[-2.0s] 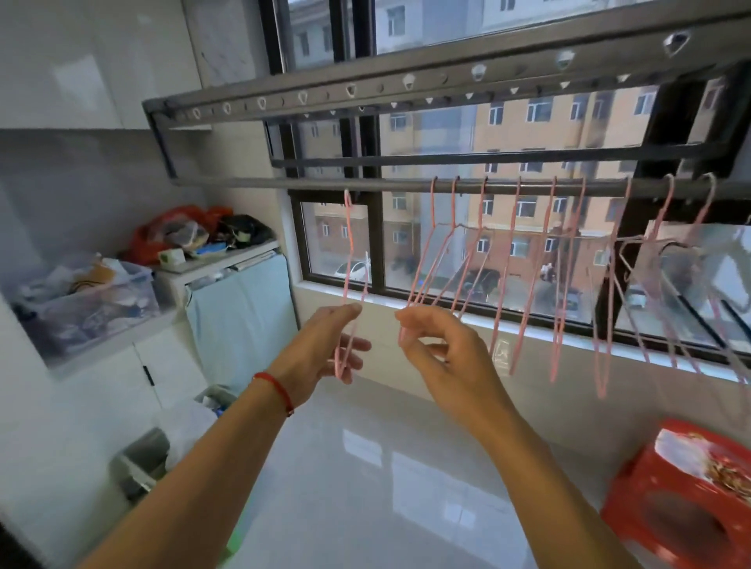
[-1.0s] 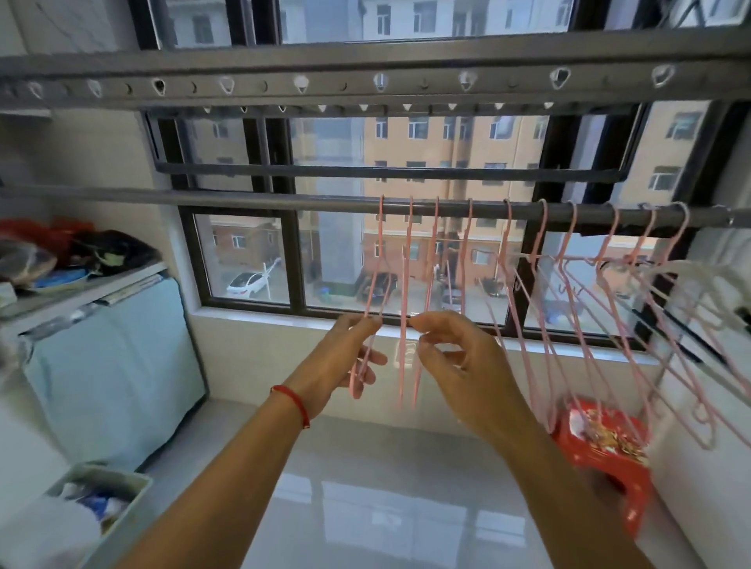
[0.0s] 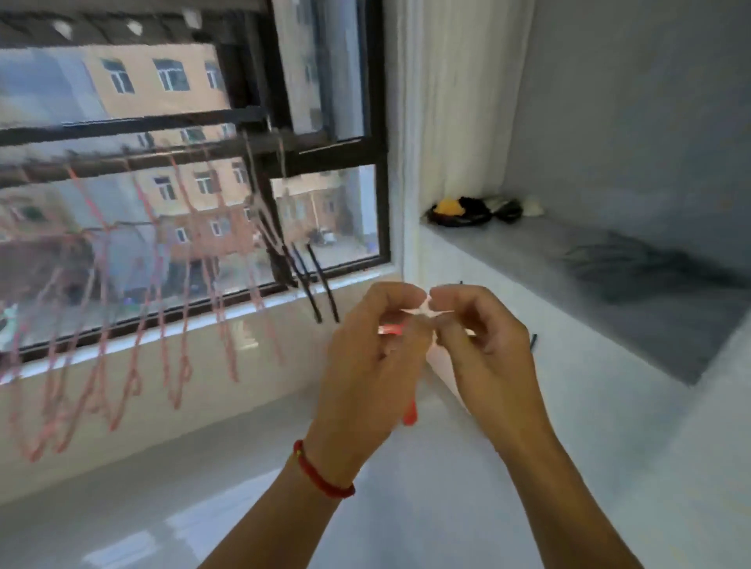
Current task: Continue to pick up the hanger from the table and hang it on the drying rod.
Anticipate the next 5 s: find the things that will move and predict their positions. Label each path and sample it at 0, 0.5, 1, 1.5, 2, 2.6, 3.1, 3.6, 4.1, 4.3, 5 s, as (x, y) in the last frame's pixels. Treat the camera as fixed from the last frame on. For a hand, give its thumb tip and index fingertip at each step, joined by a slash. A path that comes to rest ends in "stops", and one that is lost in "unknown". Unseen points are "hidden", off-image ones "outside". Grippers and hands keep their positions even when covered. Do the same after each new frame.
green wire hanger: hidden hidden hidden (662, 275) (690, 264) (524, 274) (393, 441) outside outside outside outside
left hand: (421, 317)/(430, 304) (625, 304)/(620, 299) (602, 304)/(584, 280) (598, 317)/(577, 291) (596, 312)/(576, 289) (547, 287)/(544, 302) (400, 437)/(414, 468) outside outside outside outside
right hand: (441, 317)/(431, 301) (648, 337)/(640, 326) (621, 302)/(628, 300) (609, 287)/(664, 300) (637, 286)/(674, 295) (543, 310)/(537, 298) (431, 419)/(420, 421) outside outside outside outside

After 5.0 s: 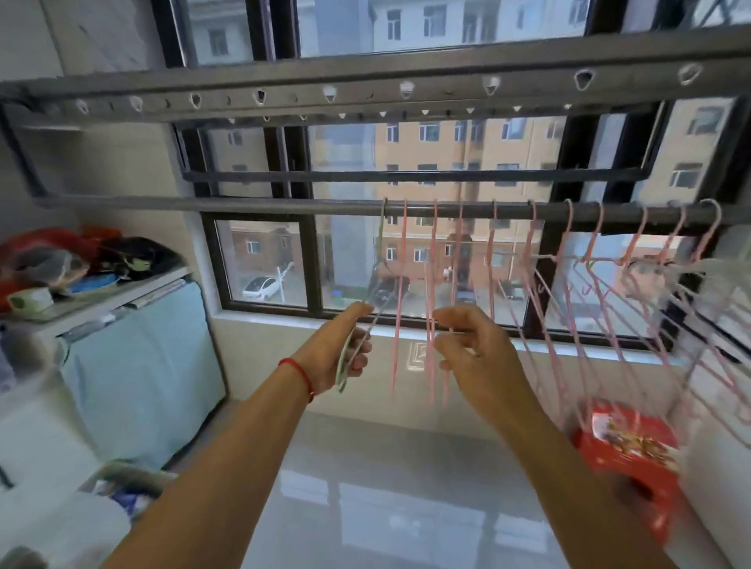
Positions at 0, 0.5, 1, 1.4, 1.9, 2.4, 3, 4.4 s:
left hand: (375, 308)/(370, 336) (354, 282)/(349, 282) outside outside outside outside outside outside
right hand: (437, 334)/(433, 314) (475, 346)/(472, 326) outside outside outside outside outside outside

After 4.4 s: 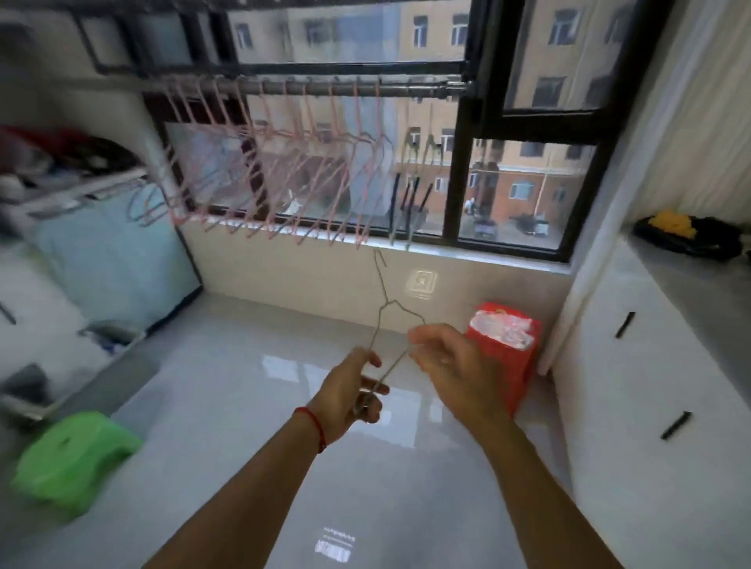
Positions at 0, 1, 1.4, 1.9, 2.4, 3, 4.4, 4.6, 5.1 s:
green wire hanger: (387, 334) (32, 203) (88, 138) (123, 149) (132, 153) stops
left hand: (374, 360)/(381, 371) (20, 235)/(29, 243) (78, 160)/(97, 175) (106, 170)/(114, 179) (84, 146)/(82, 134) (509, 275)/(524, 275) outside outside outside
right hand: (415, 350)/(409, 335) (67, 206)/(61, 177) (105, 173)/(101, 151) (119, 181)/(114, 162) (138, 184)/(126, 163) (531, 302)/(527, 284) outside outside (742, 398)/outside

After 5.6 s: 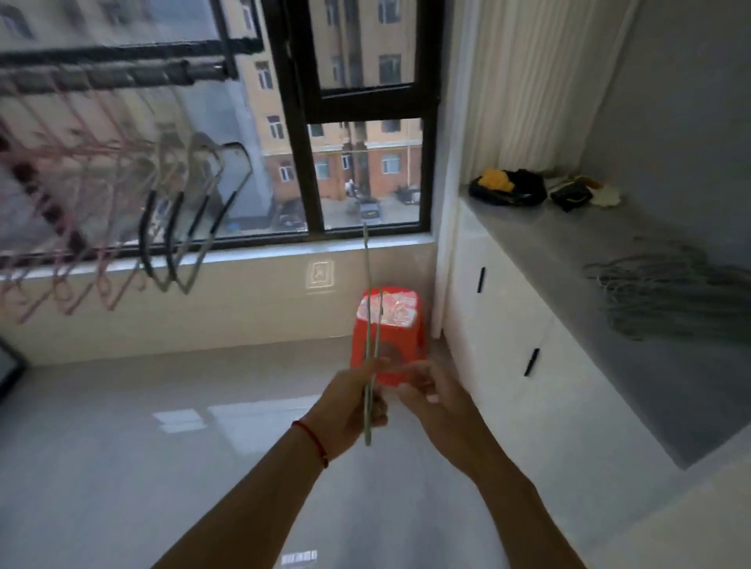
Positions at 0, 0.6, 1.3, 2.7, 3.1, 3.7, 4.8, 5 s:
green wire hanger: (372, 340) outside outside outside stops
left hand: (393, 369)/(390, 384) outside outside outside outside (454, 355)/(468, 329) (575, 330)/(572, 293) (575, 331)/(574, 294)
right hand: (397, 382)/(399, 375) outside outside outside outside (500, 393)/(495, 381) (598, 319)/(634, 337) (598, 316)/(639, 338)

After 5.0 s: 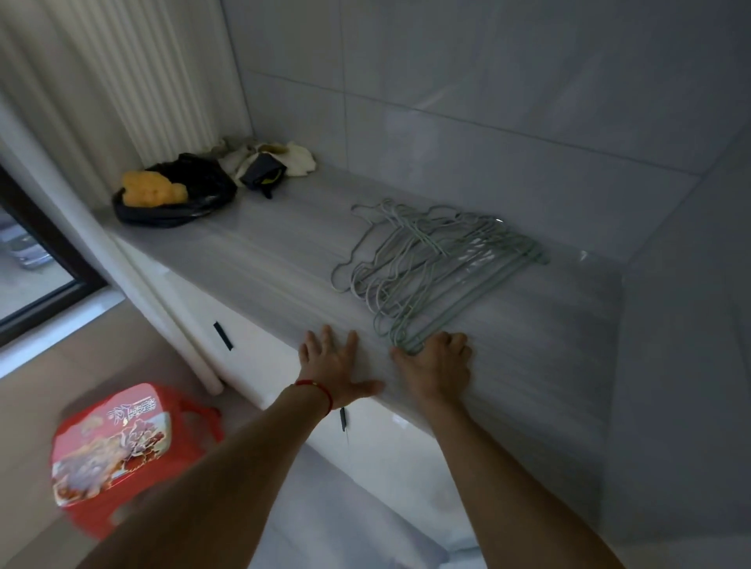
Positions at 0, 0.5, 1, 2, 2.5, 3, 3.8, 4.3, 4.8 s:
green wire hanger: (458, 293) (482, 316) (423, 435) hidden hidden hidden hidden hidden hidden
left hand: (381, 384)/(352, 327) (389, 334)/(374, 354) (441, 450)/(450, 415) unknown
right hand: (392, 350)/(436, 346) (430, 375)/(447, 388) outside/(448, 537) unknown

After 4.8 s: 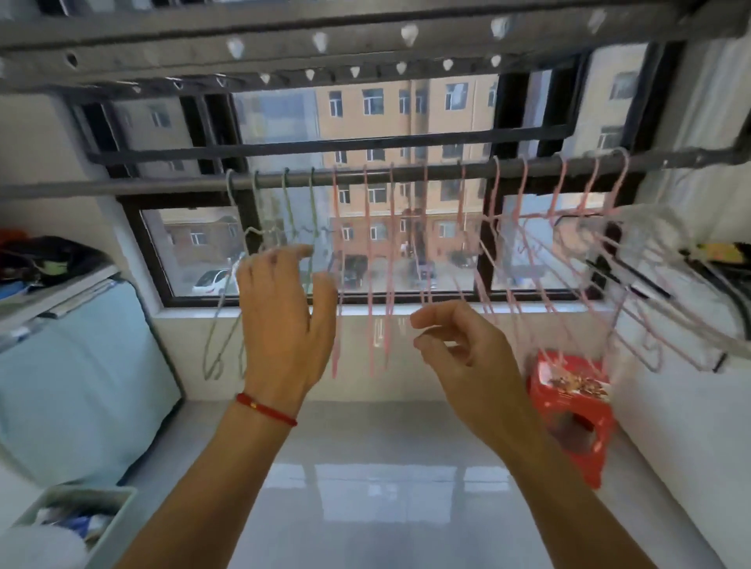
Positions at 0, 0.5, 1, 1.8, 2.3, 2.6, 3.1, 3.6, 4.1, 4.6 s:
left hand: (317, 267)/(311, 253) outside outside outside outside outside outside outside outside outside
right hand: (422, 338)/(415, 323) outside outside outside outside outside outside outside outside outside

